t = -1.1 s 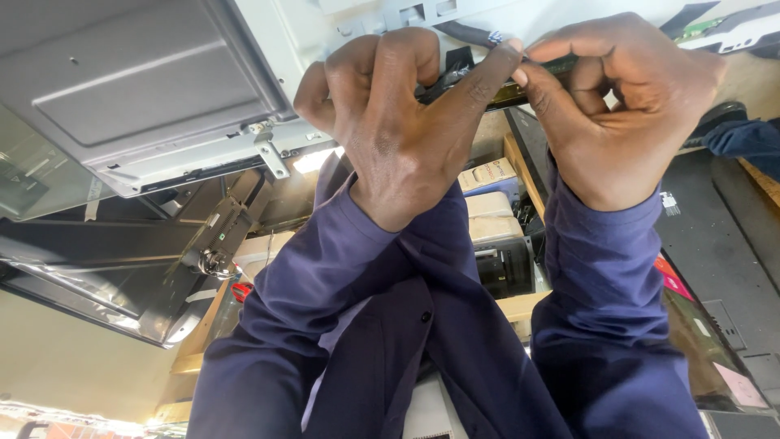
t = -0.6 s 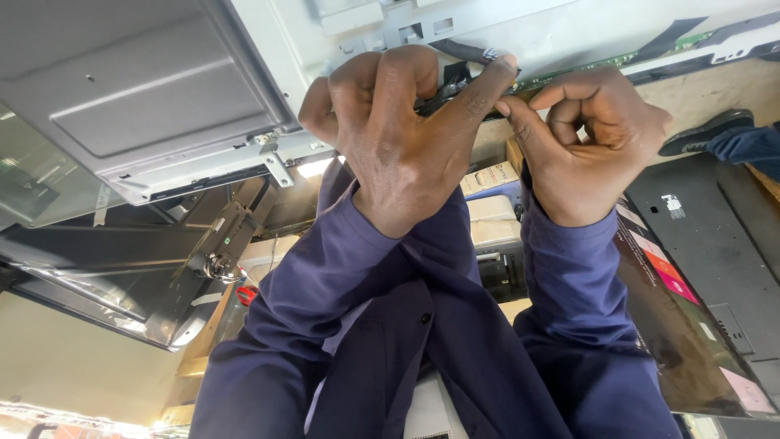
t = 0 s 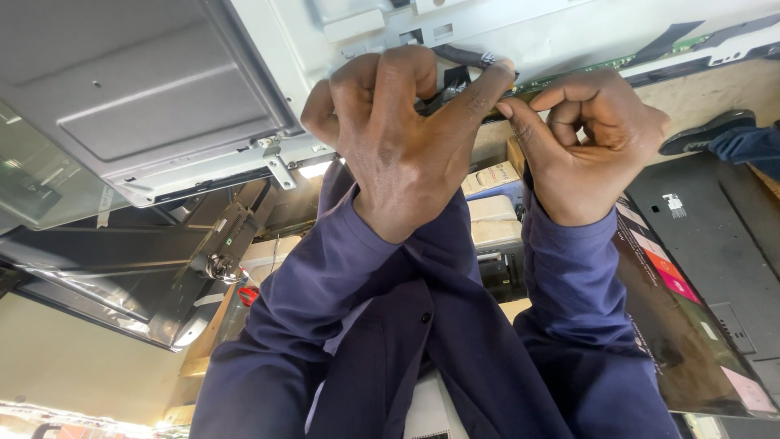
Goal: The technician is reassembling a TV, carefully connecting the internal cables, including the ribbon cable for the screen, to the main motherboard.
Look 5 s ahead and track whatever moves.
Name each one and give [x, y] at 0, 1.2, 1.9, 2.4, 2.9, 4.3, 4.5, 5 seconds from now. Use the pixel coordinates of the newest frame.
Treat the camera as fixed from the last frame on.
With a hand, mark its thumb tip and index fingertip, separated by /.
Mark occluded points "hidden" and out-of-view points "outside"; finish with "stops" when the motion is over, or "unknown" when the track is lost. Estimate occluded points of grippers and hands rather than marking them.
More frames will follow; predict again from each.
black adhesive tape strip: [448, 95] [450, 91] [460, 120] [495, 126] [497, 109] [493, 95] [493, 95] [501, 92]
left hand: [427, 80]/[504, 64] [480, 89]/[502, 67] [405, 120]/[452, 100] [430, 105]/[484, 115] [431, 112]/[471, 125] [418, 106]/[481, 89] [440, 112]/[484, 89] [436, 120]/[492, 76]
right hand: [500, 87]/[534, 108] [504, 84]/[533, 106] [477, 110]/[497, 107] [504, 101]/[514, 85] [508, 104]/[510, 91] [511, 71]/[520, 90] [510, 72]/[525, 95] [514, 69]/[547, 142]

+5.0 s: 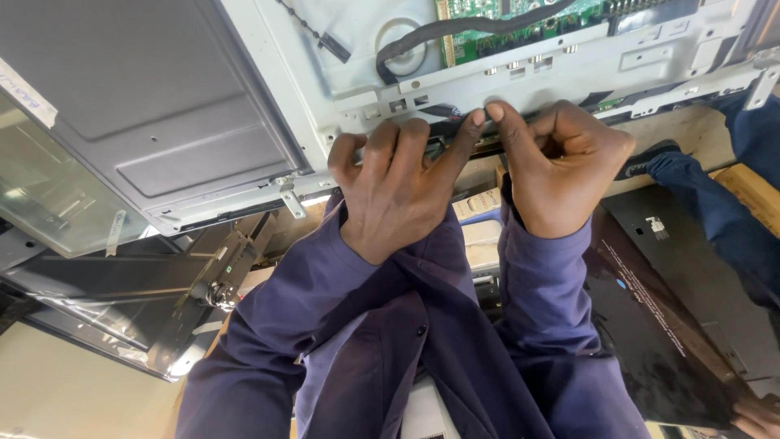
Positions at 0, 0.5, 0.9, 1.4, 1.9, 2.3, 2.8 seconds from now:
black adhesive tape strip: hidden hidden [445, 161] [478, 172] [474, 145] [471, 141] [475, 138]
left hand: [431, 147]/[478, 110] [428, 141]/[481, 114] [377, 149]/[425, 143] [457, 141]/[428, 138] [467, 137]/[424, 123] [465, 144]/[415, 130] [450, 145]/[411, 130]
right hand: [497, 105]/[528, 166] [518, 104]/[541, 163] [456, 166]/[478, 159] [460, 160]/[482, 160] [490, 136]/[497, 143] [489, 129]/[511, 143] [504, 126]/[530, 152]

